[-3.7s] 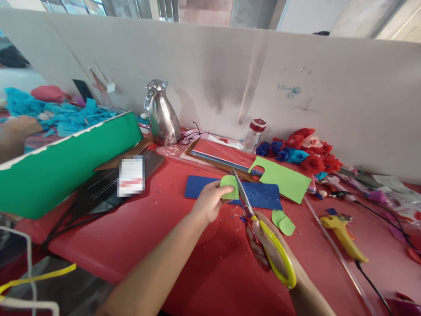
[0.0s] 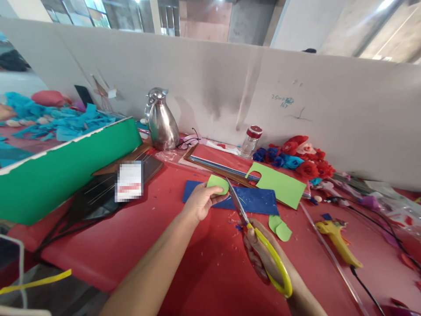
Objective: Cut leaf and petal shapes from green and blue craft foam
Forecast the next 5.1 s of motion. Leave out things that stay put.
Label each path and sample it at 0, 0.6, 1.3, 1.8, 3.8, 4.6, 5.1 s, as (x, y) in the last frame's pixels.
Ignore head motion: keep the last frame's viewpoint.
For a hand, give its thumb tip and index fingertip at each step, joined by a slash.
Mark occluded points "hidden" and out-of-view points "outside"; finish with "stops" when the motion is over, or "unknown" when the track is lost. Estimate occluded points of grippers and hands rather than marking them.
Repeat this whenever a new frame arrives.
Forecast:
yellow and red handled scissors: (251, 229) (254, 227) (250, 232) (248, 232) (292, 269) (295, 271) (295, 271)
green foam petal piece: (218, 184) (216, 181) (221, 186) (222, 187) (187, 183) (193, 193) (195, 186)
left hand: (224, 190)/(222, 186) (223, 188)/(220, 184) (228, 189)/(227, 186) (229, 191)/(228, 187) (192, 183)/(188, 182) (193, 194)/(186, 184) (198, 188)/(195, 182)
right hand: (246, 224)/(245, 235) (253, 225)/(246, 237) (250, 232)/(246, 245) (248, 231)/(244, 241) (300, 278)/(290, 270) (302, 254)/(296, 246) (279, 220)/(277, 214)

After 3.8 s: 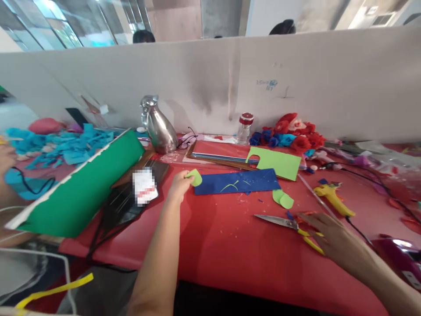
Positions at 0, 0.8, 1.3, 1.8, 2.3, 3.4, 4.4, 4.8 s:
green foam petal piece: (195, 177) (201, 186) (202, 179) (204, 182) (203, 182) (202, 183) (229, 181) (230, 182)
long blue foam strip: (237, 182) (237, 182) (236, 178) (233, 180) (232, 179) (240, 166) (255, 167) (255, 166)
notched green foam sheet: (275, 163) (275, 163) (275, 163) (275, 163) (275, 163) (282, 162) (288, 177) (288, 177)
thin curved green foam sliver: (230, 185) (230, 185) (230, 185) (230, 185) (227, 190) (211, 202) stops
left hand: (199, 177)/(195, 177) (202, 187)/(194, 180) (205, 180)/(201, 176) (208, 182)/(204, 175) (207, 182)/(204, 175) (206, 184)/(206, 167) (235, 181)/(228, 176) (235, 178)/(228, 174)
right hand: (304, 234)/(296, 230) (303, 216)/(299, 210) (281, 193)/(278, 188) (231, 192)/(228, 182) (236, 191)/(230, 191) (238, 170)/(240, 168) (236, 184)/(243, 179) (236, 185)/(244, 180)

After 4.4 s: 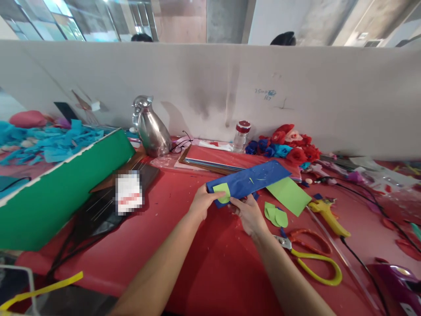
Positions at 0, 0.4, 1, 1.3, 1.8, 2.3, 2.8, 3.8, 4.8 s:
yellow and red handled scissors: (294, 248) (294, 248) (294, 248) (294, 248) (294, 248) (294, 248) (294, 248) (237, 227) (234, 223)
green foam petal piece: (222, 192) (223, 193) (222, 193) (225, 194) (223, 194) (222, 193) (213, 189) stops
left hand: (228, 192)/(221, 185) (228, 190)/(222, 184) (227, 193)/(220, 183) (228, 197)/(222, 179) (227, 195)/(222, 176) (225, 194)/(222, 186) (217, 191)/(213, 183) stops
right hand: (229, 196)/(237, 191) (229, 198)/(238, 192) (230, 198)/(238, 192) (230, 199)/(238, 193) (230, 199)/(238, 192) (228, 198)/(235, 193) (306, 258)/(294, 241) (234, 220)/(231, 233) (229, 215)/(227, 228)

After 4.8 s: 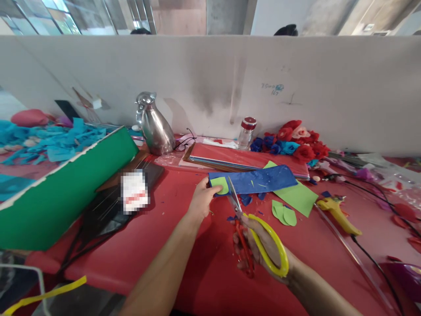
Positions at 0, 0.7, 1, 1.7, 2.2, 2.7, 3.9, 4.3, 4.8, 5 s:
yellow and red handled scissors: (243, 221) (244, 222) (244, 222) (241, 210) (241, 209) (236, 219) (244, 219) stops
green foam petal piece: (220, 185) (220, 185) (220, 186) (220, 187) (220, 187) (222, 184) (246, 202) stops
long blue foam strip: (253, 181) (252, 181) (252, 182) (251, 181) (261, 183) stops
small blue foam rectangle: hidden hidden hidden hidden (216, 179) (218, 175) (243, 195) (245, 201) (245, 199) (247, 198)
left hand: (224, 187)/(221, 179) (224, 188)/(220, 180) (225, 188)/(220, 181) (225, 188)/(222, 181) (224, 188)/(221, 180) (228, 183)/(222, 176) (245, 193)/(239, 192) (248, 199)/(241, 193) (249, 201)/(243, 196) (245, 200)/(244, 197)
right hand: (238, 214)/(235, 227) (236, 210)/(232, 227) (235, 214)/(233, 233) (235, 199)/(234, 220) (233, 202)/(236, 224) (237, 223)/(238, 218) (249, 204)/(247, 202) stops

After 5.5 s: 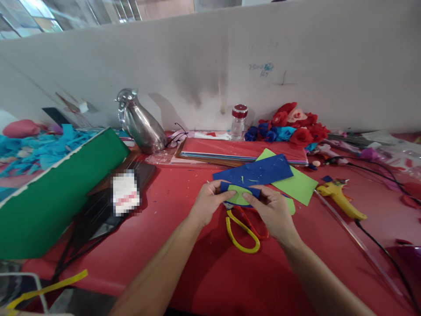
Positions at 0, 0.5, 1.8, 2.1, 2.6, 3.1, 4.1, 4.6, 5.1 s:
yellow and red handled scissors: (232, 212) (232, 212) (232, 212) (232, 212) (232, 212) (232, 212) (235, 215) (236, 212) (243, 210)
green foam petal piece: (239, 195) (235, 191) (237, 199) (237, 198) (237, 195) (235, 196) (203, 173) (204, 175) (217, 182)
small blue foam rectangle: (238, 190) (236, 188) (237, 204) (238, 192) (236, 191) (234, 194) (203, 178) (205, 179) (218, 185)
left hand: (239, 193)/(235, 189) (236, 190)/(232, 184) (242, 199)/(237, 200) (237, 191)/(238, 192) (242, 196)/(240, 190) (240, 195)/(238, 194) (206, 172)/(204, 170) (206, 172)/(205, 171) (221, 177)/(221, 177)
right hand: (243, 194)/(242, 191) (243, 191)/(246, 189) (243, 196)/(242, 189) (247, 194)/(243, 191) (244, 192)/(247, 188) (243, 193)/(248, 188) (250, 232)/(244, 209) (240, 220)/(230, 203) (243, 217)/(237, 205)

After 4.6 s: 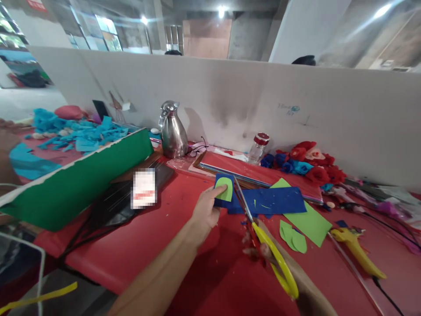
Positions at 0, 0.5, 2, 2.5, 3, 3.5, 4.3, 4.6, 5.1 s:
yellow and red handled scissors: (258, 232) (263, 232) hidden (273, 238) (285, 229) (295, 228) (283, 227) (256, 241) (262, 237)
green foam petal piece: (224, 189) (236, 198) (228, 201) (227, 202) (248, 227) (258, 223) (234, 191) (216, 182) (235, 194)
small blue foam rectangle: (224, 193) (236, 202) (227, 205) (225, 205) (244, 230) (252, 226) (230, 191) (214, 183) (230, 193)
left hand: (227, 187)/(226, 186) (241, 195)/(240, 194) (235, 201)/(232, 198) (233, 203)/(230, 200) (255, 231)/(253, 227) (259, 222)/(255, 210) (243, 196)/(233, 198) (223, 186)/(215, 187) (242, 198)/(237, 194)

